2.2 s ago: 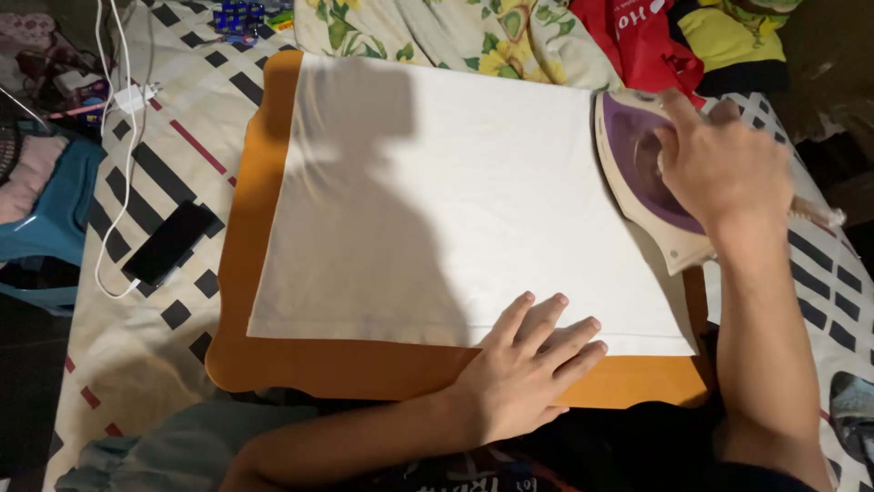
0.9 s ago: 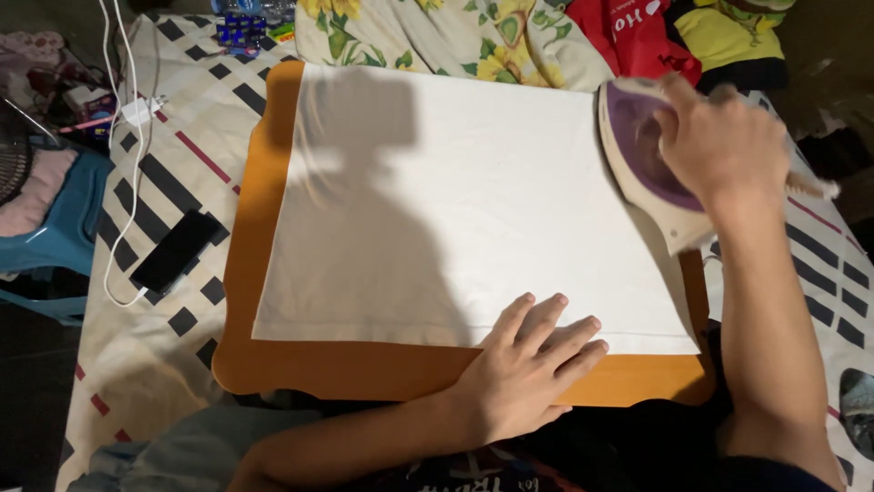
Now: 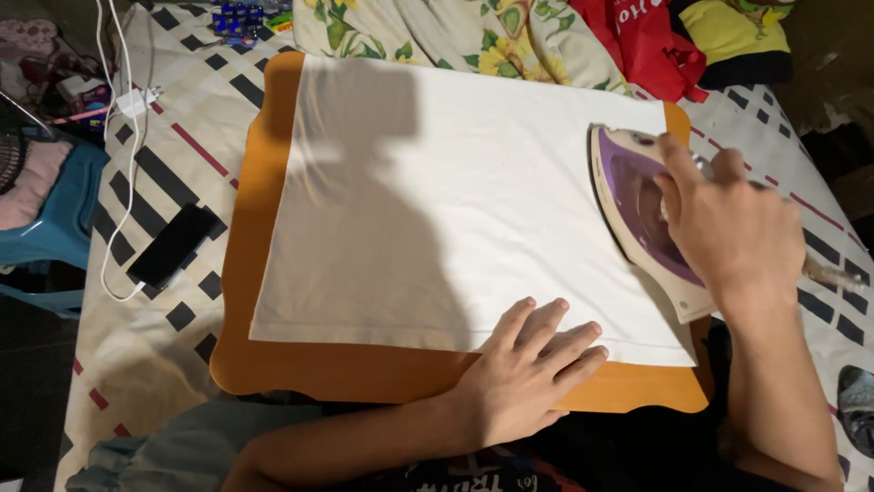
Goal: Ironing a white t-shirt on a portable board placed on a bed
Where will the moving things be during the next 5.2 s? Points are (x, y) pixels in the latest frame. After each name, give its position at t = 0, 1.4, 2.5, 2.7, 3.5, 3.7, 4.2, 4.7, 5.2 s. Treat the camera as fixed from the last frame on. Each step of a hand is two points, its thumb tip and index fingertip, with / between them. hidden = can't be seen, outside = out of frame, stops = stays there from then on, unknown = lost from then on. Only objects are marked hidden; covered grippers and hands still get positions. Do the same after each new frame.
purple and white clothes iron: (660, 216) (668, 226) (656, 211) (657, 235) (663, 179) (665, 184) (657, 244) (661, 231) (670, 183)
left hand: (568, 421)/(604, 349) (574, 425)/(614, 357) (577, 393)/(617, 357) (574, 397)/(618, 357) (583, 415)/(615, 355) (580, 394)/(619, 355) (575, 406)/(615, 359) (588, 418)/(616, 356) (577, 408)/(614, 356)
right hand: (656, 169)/(662, 138) (671, 182)/(657, 156) (660, 171)/(655, 138) (656, 199)/(647, 166) (656, 134)/(663, 97) (661, 142)/(665, 100) (661, 201)/(652, 170) (669, 187)/(661, 156) (671, 137)/(676, 102)

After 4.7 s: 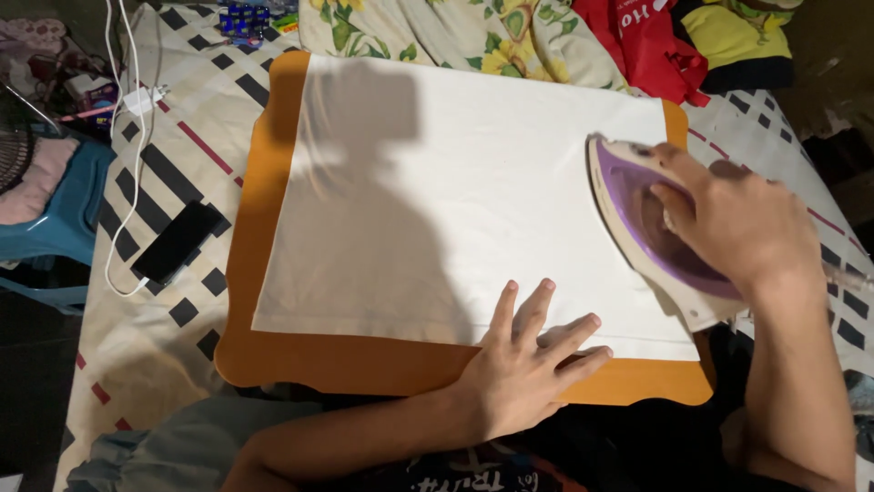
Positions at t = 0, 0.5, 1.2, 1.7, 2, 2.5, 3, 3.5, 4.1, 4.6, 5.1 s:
purple and white clothes iron: (662, 228) (672, 181) (673, 279) (671, 234) (671, 231) (664, 270) (663, 252) (666, 243) (668, 266) (665, 243) (660, 296)
left hand: (588, 414)/(617, 351) (577, 403)/(615, 352) (565, 404)/(602, 357) (570, 388)/(599, 352) (568, 388)/(599, 355) (565, 391)/(601, 356) (565, 394)/(601, 354) (562, 412)/(604, 357) (563, 406)/(601, 352) (562, 406)/(601, 358) (566, 397)/(602, 360)
right hand: (671, 185)/(663, 153) (674, 136)/(679, 101) (675, 258)/(674, 209) (673, 195)/(672, 158) (672, 194)/(674, 154) (663, 242)/(659, 197) (670, 214)/(664, 183) (673, 198)/(661, 169) (668, 230)/(665, 189) (664, 208)/(668, 166) (657, 274)/(648, 218)

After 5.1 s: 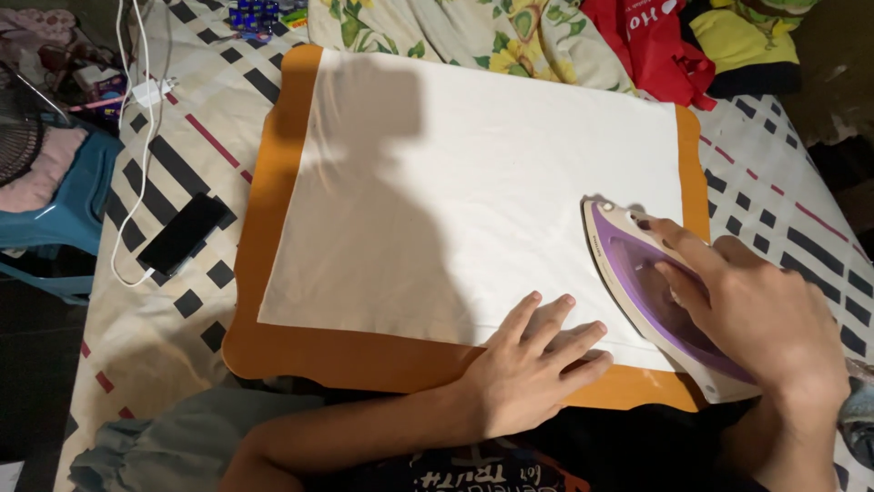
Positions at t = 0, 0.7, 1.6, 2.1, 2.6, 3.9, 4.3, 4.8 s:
purple and white clothes iron: (665, 297) (664, 245) (657, 284) (669, 251) (644, 288) (643, 285) (654, 313) (643, 323)
left hand: (570, 396)/(606, 359) (571, 390)/(604, 354) (570, 383)/(598, 345) (569, 395)/(602, 348) (566, 376)/(595, 350) (528, 417)/(560, 342) stops
right hand: (663, 275)/(654, 219) (664, 213)/(671, 176) (662, 253)/(650, 217) (675, 218)/(677, 177) (643, 269)/(630, 218) (649, 262)/(630, 220) (669, 299)/(645, 244) (652, 322)/(613, 269)

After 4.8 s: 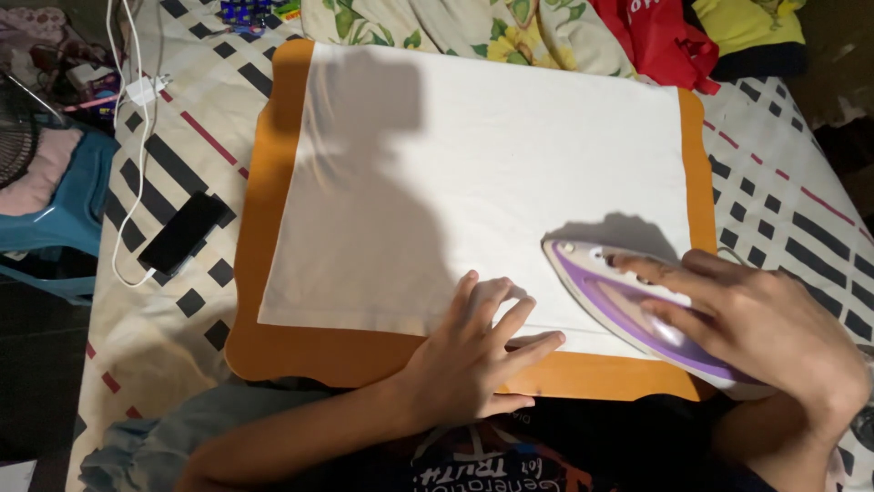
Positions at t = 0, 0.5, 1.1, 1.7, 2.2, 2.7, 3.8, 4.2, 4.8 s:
purple and white clothes iron: (647, 314) (636, 318) (628, 324) (616, 308) (611, 305) (606, 277) (599, 186) (594, 179) (603, 163)
left hand: (532, 407)/(559, 337) (533, 412)/(562, 339) (535, 414)/(575, 347) (535, 411)/(561, 330) (535, 408)/(551, 332) (532, 407)/(560, 337) (532, 410)/(556, 345) stops
right hand: (656, 313)/(616, 260) (665, 316)/(644, 280) (657, 329)/(614, 285) (633, 311)/(617, 254) (628, 295)/(616, 234) (611, 250)/(596, 211) (593, 142)/(578, 110) (590, 129)/(580, 102) (593, 125)/(574, 92)

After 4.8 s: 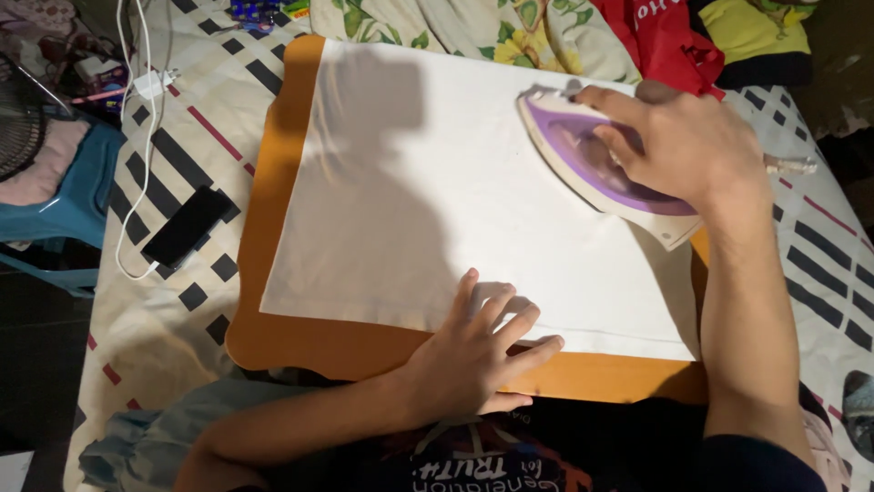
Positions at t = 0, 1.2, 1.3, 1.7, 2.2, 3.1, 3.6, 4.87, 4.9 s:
purple and white clothes iron: (609, 164) (606, 166) (606, 165) (609, 160) (614, 159) (617, 158) (625, 148) (597, 121) (596, 122)
left hand: (531, 404)/(557, 340) (529, 404)/(556, 340) (529, 404)/(557, 338) (531, 403)/(557, 339) (530, 403)/(555, 339) (528, 417)/(557, 339) (557, 331)/(609, 287) (525, 330)/(563, 292) (524, 331)/(561, 292)
right hand: (600, 126)/(581, 93) (599, 126)/(587, 90) (601, 125)/(591, 84) (603, 117)/(596, 84) (607, 111)/(609, 86) (613, 116)/(592, 82) (620, 109)/(604, 69) (583, 74)/(582, 40) (582, 75)/(580, 41)

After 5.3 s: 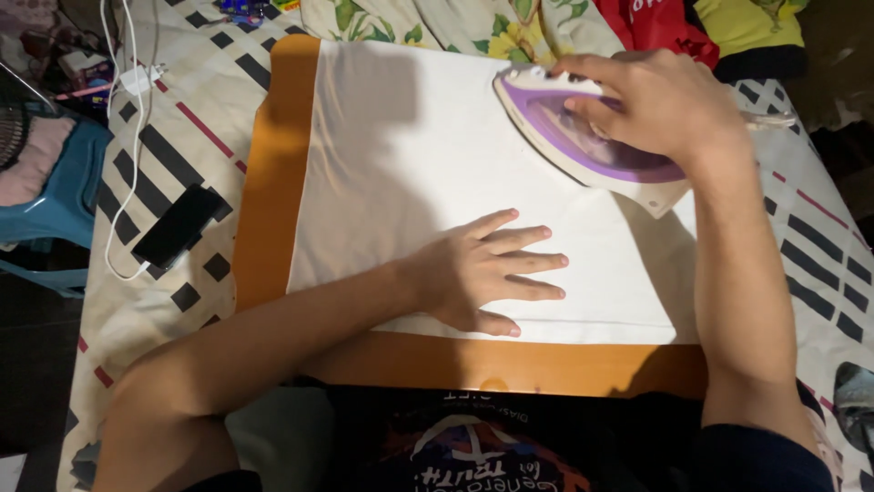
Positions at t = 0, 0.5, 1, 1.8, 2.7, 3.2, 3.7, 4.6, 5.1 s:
purple and white clothes iron: (590, 137) (587, 135) (583, 137) (572, 132) (573, 139) (577, 131) (611, 121) (567, 140) (568, 140)
right hand: (568, 100)/(557, 69) (567, 107)/(548, 70) (569, 102)/(541, 65) (552, 92)/(543, 54) (553, 100)/(543, 61) (559, 78)/(567, 38) (607, 72)/(600, 36) (540, 105)/(537, 61) (546, 102)/(541, 59)

